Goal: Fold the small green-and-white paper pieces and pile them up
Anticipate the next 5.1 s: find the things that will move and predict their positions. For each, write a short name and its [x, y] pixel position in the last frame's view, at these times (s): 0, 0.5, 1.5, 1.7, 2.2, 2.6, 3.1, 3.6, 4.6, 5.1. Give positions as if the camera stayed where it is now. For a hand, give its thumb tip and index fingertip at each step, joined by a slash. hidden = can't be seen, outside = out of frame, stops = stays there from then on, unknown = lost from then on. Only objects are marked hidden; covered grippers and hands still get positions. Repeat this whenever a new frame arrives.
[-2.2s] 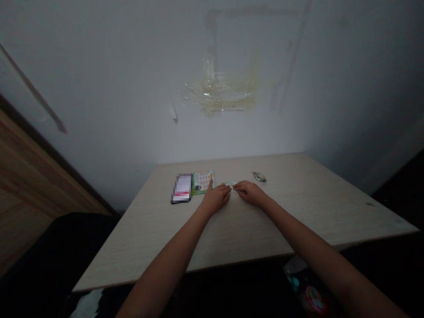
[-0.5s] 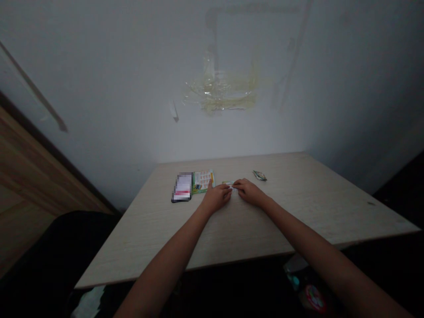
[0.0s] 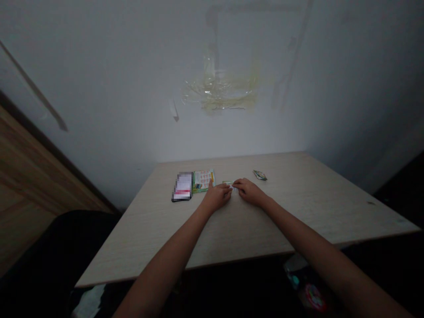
left hand: [231, 192]/[234, 191] [231, 192]/[234, 190] [229, 195]/[234, 192] [229, 196]/[235, 192] [230, 194]/[234, 190] [230, 196]/[235, 192] [230, 196]/[235, 192] [228, 192]/[232, 190] [223, 189]/[227, 185] [225, 190]/[227, 185]

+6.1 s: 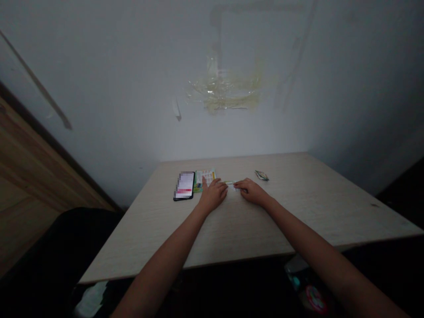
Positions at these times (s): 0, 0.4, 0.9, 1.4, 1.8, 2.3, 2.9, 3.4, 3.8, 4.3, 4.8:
left hand: [227, 191]/[229, 188] [227, 192]/[230, 188] [230, 196]/[233, 190] [233, 198]/[236, 191] [233, 197]/[236, 192] [230, 195]/[232, 190] [224, 189]/[226, 185] [226, 191]/[227, 186] [228, 192]/[230, 187] [229, 193]/[229, 187] [231, 196]/[233, 189]

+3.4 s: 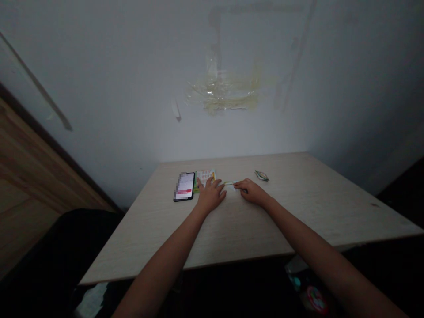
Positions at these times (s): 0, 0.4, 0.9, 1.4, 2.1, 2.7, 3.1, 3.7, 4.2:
left hand: [226, 192]/[227, 186] [228, 192]/[230, 187] [229, 194]/[229, 187] [231, 196]/[232, 189] [233, 200]/[236, 192] [233, 198]/[234, 190] [231, 194]/[232, 188] stops

